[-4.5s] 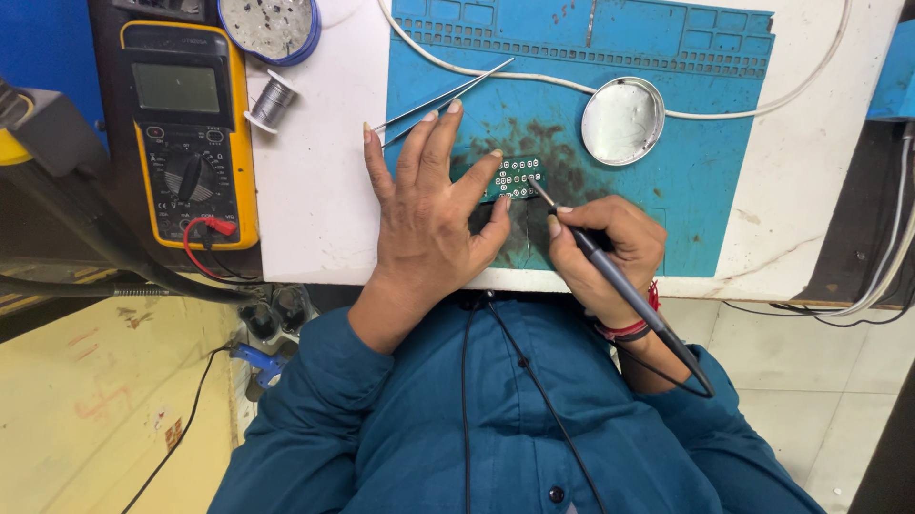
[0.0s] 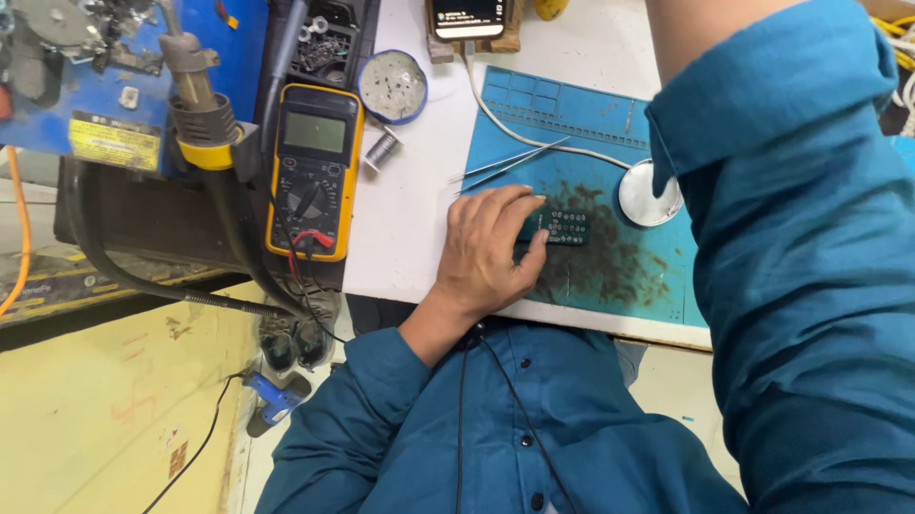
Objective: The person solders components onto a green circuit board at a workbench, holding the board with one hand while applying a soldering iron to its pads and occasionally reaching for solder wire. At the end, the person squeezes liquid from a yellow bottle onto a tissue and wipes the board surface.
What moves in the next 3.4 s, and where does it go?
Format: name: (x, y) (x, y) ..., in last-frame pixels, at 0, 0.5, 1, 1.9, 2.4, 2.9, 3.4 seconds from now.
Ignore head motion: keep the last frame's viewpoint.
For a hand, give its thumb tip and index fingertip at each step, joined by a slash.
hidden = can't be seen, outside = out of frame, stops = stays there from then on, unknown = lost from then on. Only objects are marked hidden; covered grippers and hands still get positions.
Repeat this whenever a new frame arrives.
stained pale blue tissue: hidden (580, 166) (603, 306) (569, 291) (562, 303) (582, 296) (569, 297)
left hand: (540, 237)/(537, 198) (521, 203)/(502, 155) unknown

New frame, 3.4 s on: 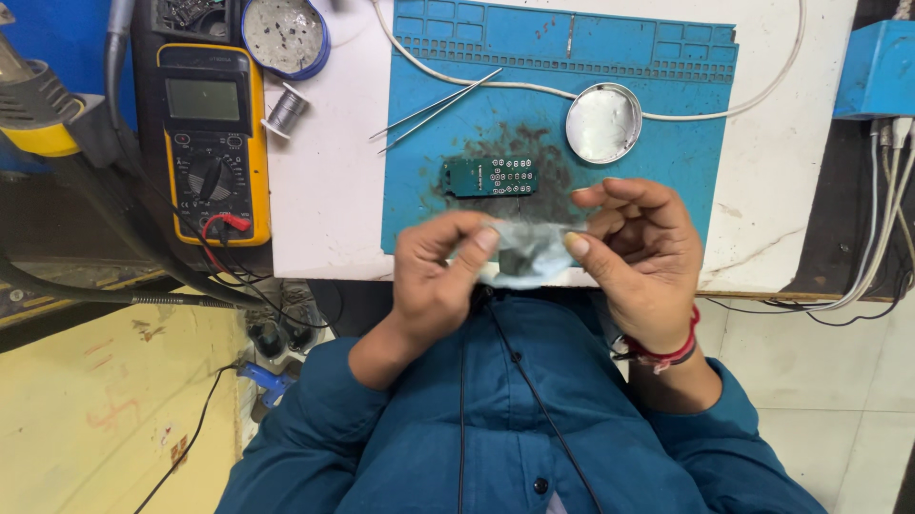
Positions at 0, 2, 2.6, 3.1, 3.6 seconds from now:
stained pale blue tissue: (529, 253) (630, 190) (596, 190) (605, 188) (573, 208)
yellow squeeze bottle: hidden (551, 32) (527, 61) outside hidden
left hand: (490, 234)/(504, 233) (537, 43)/(541, 11) (510, 93)/(534, 58) (523, 17)/outside unknown
right hand: (576, 242)/(607, 190) (640, 203)/(613, 182) (610, 198)/(586, 193) (619, 200)/(593, 188) (566, 226)/(560, 202)

